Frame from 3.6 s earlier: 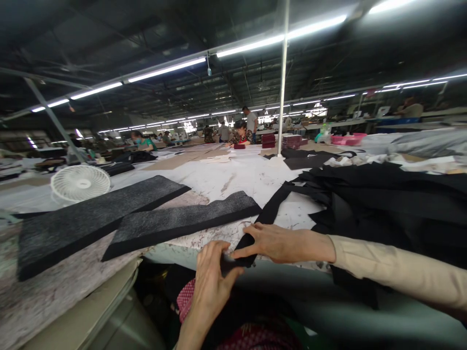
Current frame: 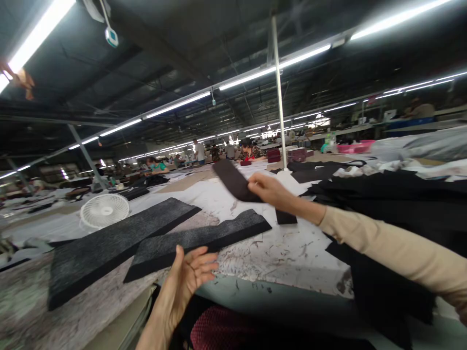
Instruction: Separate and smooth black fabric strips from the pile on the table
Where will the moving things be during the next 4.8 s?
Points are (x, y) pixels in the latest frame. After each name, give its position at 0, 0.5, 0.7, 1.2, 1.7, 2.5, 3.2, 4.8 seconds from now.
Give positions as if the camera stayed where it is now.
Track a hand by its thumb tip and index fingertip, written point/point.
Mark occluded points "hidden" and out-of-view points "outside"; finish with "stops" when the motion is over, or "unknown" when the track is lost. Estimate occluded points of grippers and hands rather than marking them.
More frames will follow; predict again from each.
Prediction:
black fabric strip: (244, 191) (246, 294) (240, 297) (264, 271) (274, 258) (277, 257) (275, 258) (270, 264)
right hand: (252, 186)/(250, 190) (245, 293)/(226, 274) (266, 275)/(249, 264) (265, 261)/(254, 251) (290, 237)/(284, 235) (292, 227)/(284, 228) (288, 227)/(288, 229) unknown

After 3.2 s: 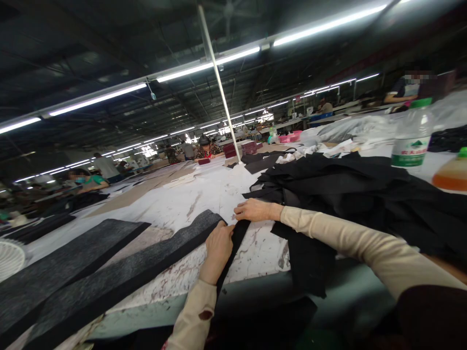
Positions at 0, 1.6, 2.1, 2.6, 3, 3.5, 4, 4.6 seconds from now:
black fabric strip: (231, 253) (225, 262) (226, 256) (224, 266) (223, 266) (223, 266) (226, 252) (228, 249)
left hand: (230, 232)/(236, 232) (218, 249)/(223, 250) (221, 244)/(225, 244) (215, 252)/(223, 252) (209, 262)/(217, 254) (209, 271)/(217, 269) (214, 252)/(216, 249) (213, 256)/(219, 253)

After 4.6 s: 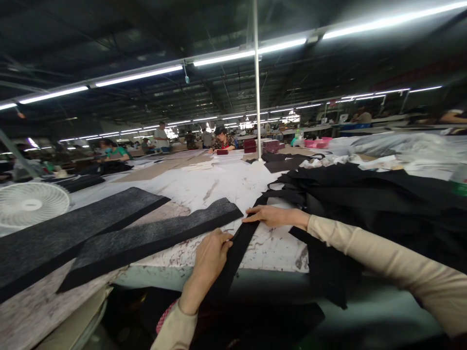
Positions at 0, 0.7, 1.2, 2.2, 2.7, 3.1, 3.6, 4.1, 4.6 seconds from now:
black fabric strip: (243, 238) (241, 235) (246, 232) (249, 213) (251, 206) (251, 206) (251, 203) (251, 207) (251, 207)
left hand: (229, 241)/(235, 240) (224, 247)/(229, 245) (230, 241)/(232, 246) (232, 239)/(233, 245) (221, 252)/(226, 257) (222, 253)/(222, 255) (221, 254)/(225, 257) (218, 256)/(223, 259) (216, 257)/(222, 264)
right hand: (267, 219)/(243, 222) (265, 220)/(240, 223) (260, 224)/(235, 229) (256, 214)/(236, 218) (258, 232)/(230, 238) (253, 240)/(226, 237) (245, 231)/(228, 232) (252, 240)/(225, 250) (251, 241)/(225, 251)

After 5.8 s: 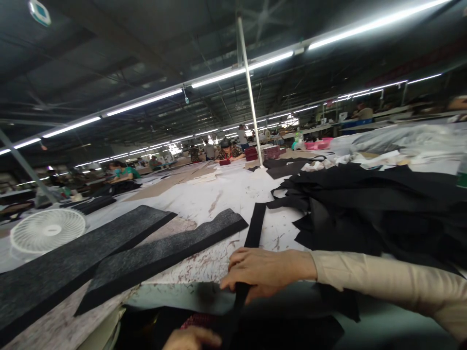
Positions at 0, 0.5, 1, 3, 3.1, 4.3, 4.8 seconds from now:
black fabric strip: (250, 245) (219, 303) (223, 324) hidden hidden hidden hidden
black fabric strip: hidden hidden hidden (169, 251) (169, 251) (154, 254) (157, 269)
right hand: (245, 302)/(225, 292) (248, 274)/(239, 267) (230, 270)/(228, 276) (270, 272)/(265, 278) (252, 231)/(246, 235) (235, 227)/(234, 229) (235, 228)/(234, 229)

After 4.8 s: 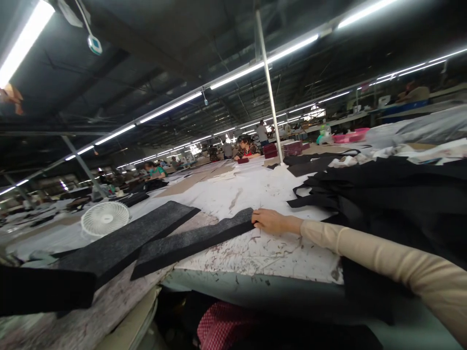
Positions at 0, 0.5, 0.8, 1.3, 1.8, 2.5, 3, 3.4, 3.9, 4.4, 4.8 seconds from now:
black fabric strip: (189, 255) (194, 273) (199, 287) (249, 271) (234, 265) (236, 264) (235, 261) (232, 264) (249, 268) (264, 254) (270, 250)
right hand: (256, 225)/(255, 226) (245, 215)/(243, 220) (249, 225)/(249, 234) (269, 236)/(259, 226) (287, 218)/(278, 220) (284, 220)/(282, 223) (288, 213)/(284, 215) (288, 223)/(279, 227) (291, 229)/(271, 235) (292, 216)/(276, 221) (286, 206)/(269, 206)

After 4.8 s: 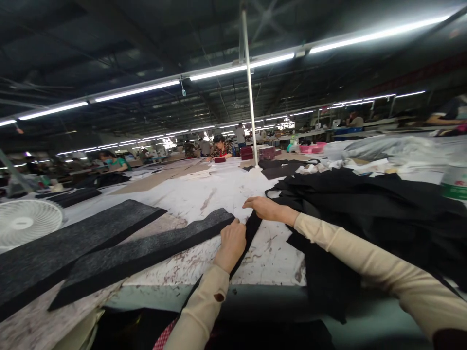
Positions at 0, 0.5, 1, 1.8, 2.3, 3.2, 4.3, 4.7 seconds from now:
black fabric strip: (239, 255) (236, 259) (236, 257) (236, 250) (242, 242) (243, 232) (248, 210) (247, 210)
left hand: (241, 230)/(244, 233) (235, 244)/(238, 245) (222, 258)/(231, 257) (221, 260)/(226, 258) (229, 248)/(233, 249) (220, 270)/(225, 265) (228, 252)/(231, 249) (225, 256)/(229, 260)
right hand: (258, 208)/(241, 208) (261, 221)/(248, 224) (263, 223)/(241, 230) (262, 229)/(237, 234) (256, 224)/(238, 227) (257, 239)/(229, 245) (249, 231)/(233, 232) (256, 236)/(231, 244)

